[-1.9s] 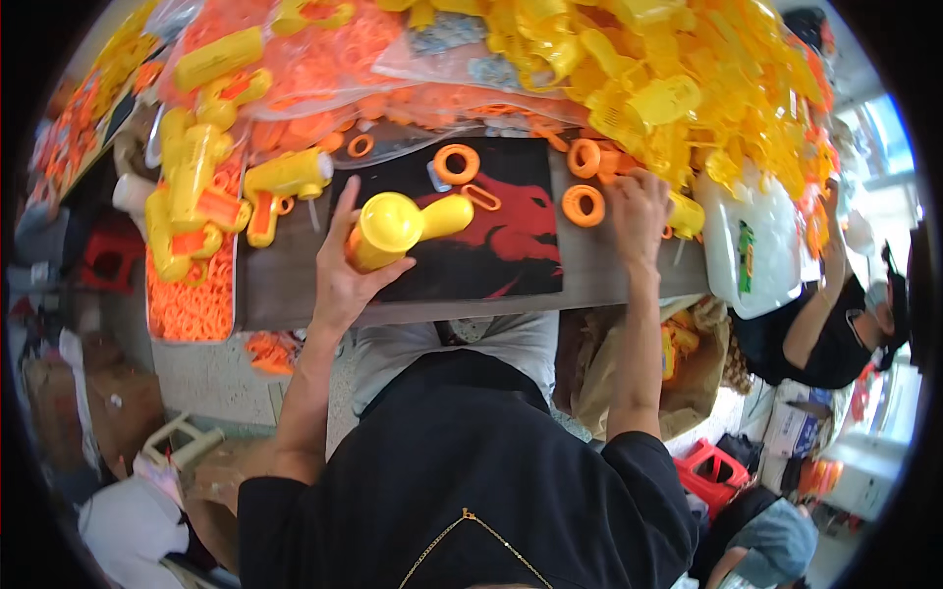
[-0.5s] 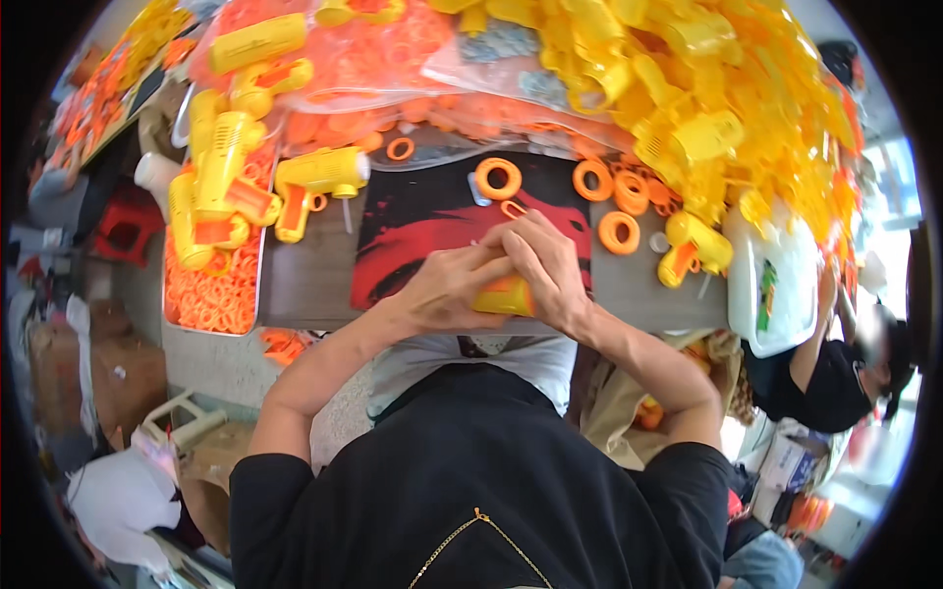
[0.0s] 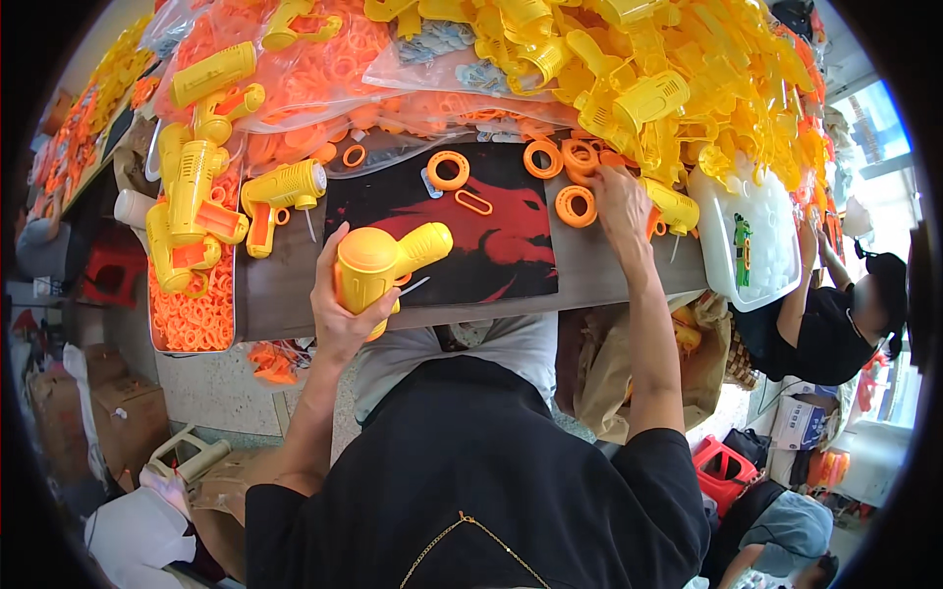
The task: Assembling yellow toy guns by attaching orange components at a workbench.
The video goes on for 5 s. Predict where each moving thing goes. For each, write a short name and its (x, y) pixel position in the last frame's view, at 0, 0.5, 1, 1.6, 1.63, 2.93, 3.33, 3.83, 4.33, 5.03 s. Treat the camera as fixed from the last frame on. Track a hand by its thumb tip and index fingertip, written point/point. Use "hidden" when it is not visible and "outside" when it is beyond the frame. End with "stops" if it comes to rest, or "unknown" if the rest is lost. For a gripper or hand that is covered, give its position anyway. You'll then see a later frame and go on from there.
yellow toy gun with orange trim: (380, 268) (351, 270) (311, 290) (350, 274) (349, 278) (356, 273) (417, 263) (372, 266) (365, 270) (412, 260)
yellow toy gun with white nozzle: (670, 208) (670, 208) (670, 208) (670, 208) (654, 208) (391, 190) stops
orange dome cap: hidden hidden hidden hidden hidden (652, 192) (571, 207) (505, 236) (560, 227) (560, 227)
orange dome rear cap: (367, 249) (332, 241) (284, 269) (325, 249) (324, 250) (329, 243) (404, 223) (352, 229) (345, 238) (401, 226)
small orange handle cap: hidden hidden hidden hidden hidden hidden (616, 163) (616, 163) (617, 163) (508, 223)
left hand: (398, 293)/(347, 226) (369, 279)/(315, 230) (324, 298)/(282, 267) (356, 283)/(315, 246) (359, 284)/(315, 244) (361, 281)/(323, 243) (426, 278)/(387, 218) (386, 277)/(343, 220) (377, 280)/(332, 231) (434, 281)/(381, 207)
right hand: (596, 176)/(601, 167) (579, 166)/(582, 158) (456, 172)/(455, 161) (668, 235)/(690, 196) (665, 236)/(688, 196) (645, 193)/(667, 186) (580, 223)/(582, 190) (502, 251)/(508, 210) (608, 174)/(617, 168) (524, 205)/(488, 208)

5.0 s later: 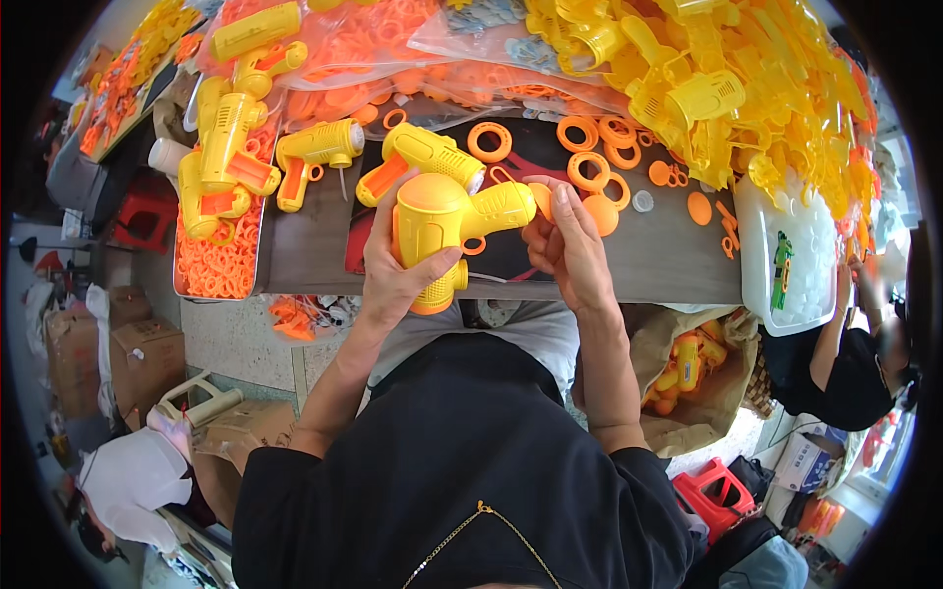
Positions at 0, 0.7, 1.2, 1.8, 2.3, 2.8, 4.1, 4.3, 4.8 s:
yellow toy gun with orange trim: (439, 228) (451, 253) (481, 258) (348, 283) (339, 267) (384, 215) (407, 203) (473, 243) (497, 210)
orange dome rear cap: (432, 193) (449, 220) (506, 315) (378, 327) (370, 317) (403, 277) hidden hidden hidden
small orange handle cap: (541, 200) hidden hidden hidden hidden hidden (448, 300) (410, 328) (440, 290)
small orange nozzle ring: hidden hidden hidden hidden (399, 91) (449, 142) (394, 172) (495, 229) (521, 204)
orange oval loop: (502, 175) (502, 175) (502, 175) (502, 175) (502, 175) (502, 175) (502, 175) (502, 175) (536, 215)
left hand: (459, 252)/(413, 172) (466, 281)/(436, 198) (453, 269)/(452, 206) (339, 268)/(323, 247) (332, 252)/(314, 226) (396, 197)/(356, 152) (440, 204)/(387, 153) (489, 272)/(487, 197) (503, 248)/(514, 171)
right hand: (561, 186)/(525, 185) (506, 173)/(468, 187) (536, 256)/(535, 262) (384, 72)/(385, 66) (393, 83)/(398, 84) (457, 154)/(444, 116) (449, 209)/(443, 189) (514, 192)/(525, 179) (541, 192)/(545, 186)

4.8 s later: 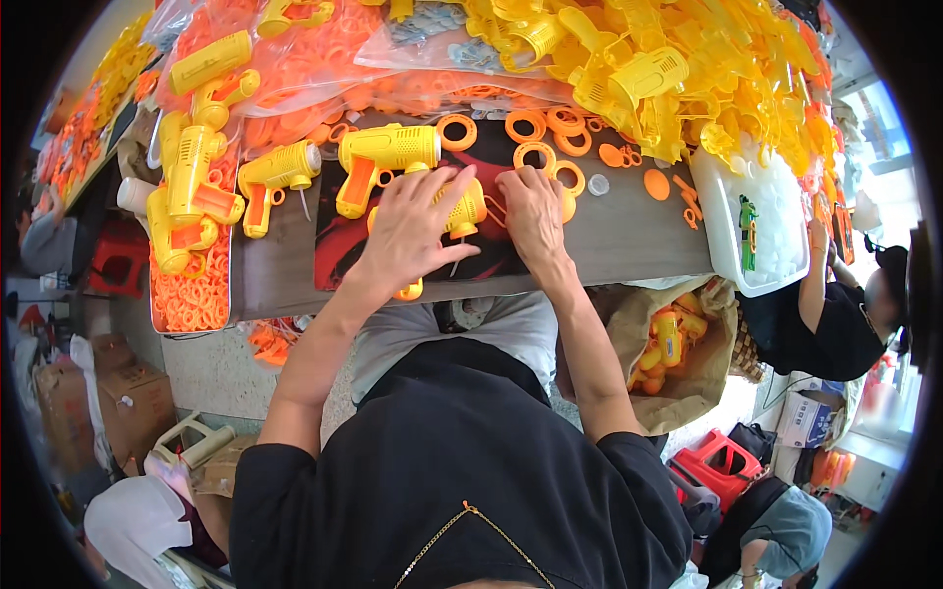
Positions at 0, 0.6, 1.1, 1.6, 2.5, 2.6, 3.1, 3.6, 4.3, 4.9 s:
yellow toy gun with orange trim: (457, 211) (418, 217) (436, 216) (426, 224) (448, 217) (445, 215) (450, 216) (447, 215) stops
small orange handle cap: (408, 294) (394, 293) (413, 288) (428, 287) stops
small orange nozzle ring: (480, 202) (470, 196) (495, 196) (496, 197) (497, 199) (494, 199) (503, 197) (505, 196) (497, 196) (497, 196)
orange oval loop: (497, 211) (488, 213) (516, 213) (436, 203) (438, 210) (431, 210) (434, 212) (437, 211) (427, 214) (427, 214)
large orange ring: (533, 159) (533, 159) (533, 159) (533, 159) (533, 159) (533, 159) (533, 161) (533, 163) (500, 163) (500, 163)
left hand: (468, 247)/(469, 170) (399, 239)/(391, 196) (420, 234)/(405, 192) (430, 231)/(413, 192) (403, 220)/(403, 198) (403, 221)/(401, 199) (415, 222)/(412, 200) (417, 222)/(412, 198) (472, 123)/(468, 102) (465, 150)/(472, 126)
right hand: (500, 189)/(502, 182) (501, 222)/(500, 205) (521, 217)/(532, 205) (438, 205)/(444, 195) (677, 196)/(683, 187) (652, 182)/(656, 171) (503, 120)/(492, 109) (507, 106)/(496, 93) (503, 134)/(500, 128) (507, 135)/(498, 135)

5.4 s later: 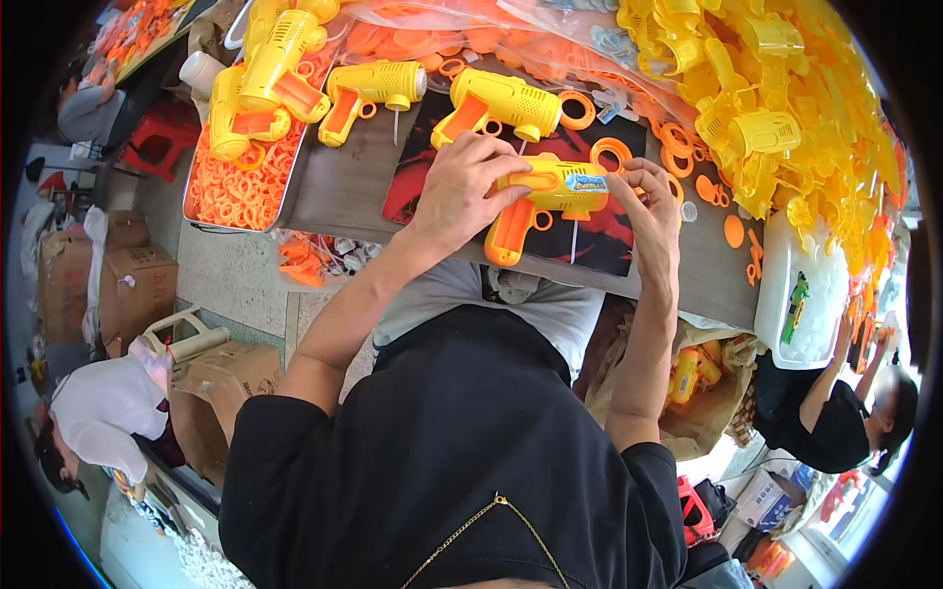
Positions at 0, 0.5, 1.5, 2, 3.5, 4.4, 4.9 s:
yellow toy gun with orange trim: (545, 188) (539, 188) (523, 189) (527, 188) stops
blue label sticker: (586, 183) (544, 184) stops
left hand: (524, 193)/(524, 169) (523, 197)/(528, 177) (518, 197)/(528, 170) (516, 199)/(529, 179) (515, 203)/(518, 188) stops
right hand: (608, 181)/(612, 188) (565, 181)/(579, 183) (559, 213)/(536, 185) (573, 207)/(554, 177) (557, 189)/(555, 176) stops

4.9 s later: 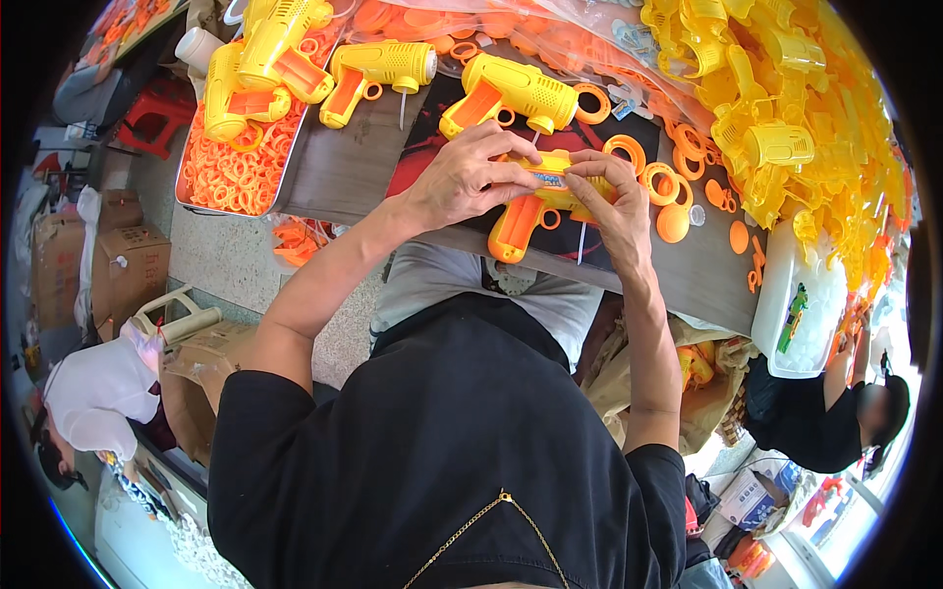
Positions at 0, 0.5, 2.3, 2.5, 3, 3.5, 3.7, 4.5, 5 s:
small orange handle cap: (507, 253) (507, 254) (562, 262) (562, 262) (565, 262) (569, 257) stops
orange oval loop: hidden hidden hidden hidden hidden (626, 129) (633, 130) (537, 161) (543, 174)
left hand: (523, 198)/(531, 187) (519, 203)/(545, 190) (520, 220)/(542, 147) (519, 225)/(546, 158) (522, 221)/(555, 154) (532, 215)/(545, 147) (525, 205)/(535, 144) (535, 168)/(534, 143) (534, 178)/(531, 146)
right hand: (568, 183)/(570, 173) (569, 182)/(570, 173) (633, 119)/(634, 111) (615, 70)/(624, 70) (627, 86)/(631, 76) (634, 129)/(637, 124) (643, 132)/(640, 127) (539, 169)/(552, 163) (638, 106)/(647, 107)

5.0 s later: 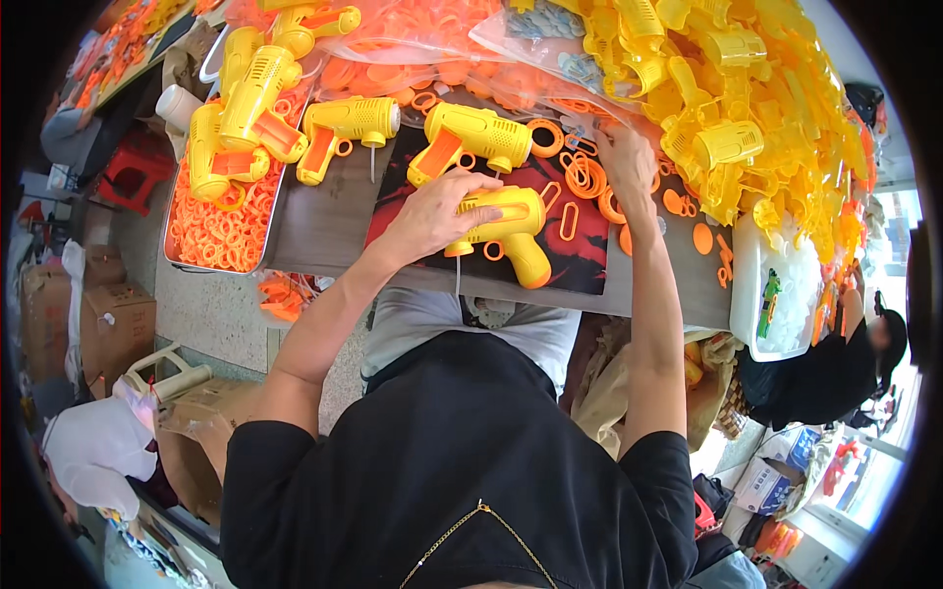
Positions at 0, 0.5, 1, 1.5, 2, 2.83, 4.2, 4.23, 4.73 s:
blue label sticker: hidden hidden (585, 126) (579, 148) (540, 137) (543, 159) (516, 210) (514, 210) (503, 213)
left hand: (500, 216)/(495, 186) (534, 183)/(538, 157) (573, 130)/(572, 106) (574, 165)/(601, 134) (537, 144)/(538, 129) (527, 162)/(522, 148) (491, 225)/(493, 202) stops
right hand: (591, 132)/(601, 131) (584, 131)/(593, 134) (595, 123)/(591, 119) (598, 147)/(584, 148) (534, 163)/(527, 153) (550, 158)/(550, 160) (543, 208)/(552, 213) (538, 208)/(548, 213) (538, 226)/(524, 208)

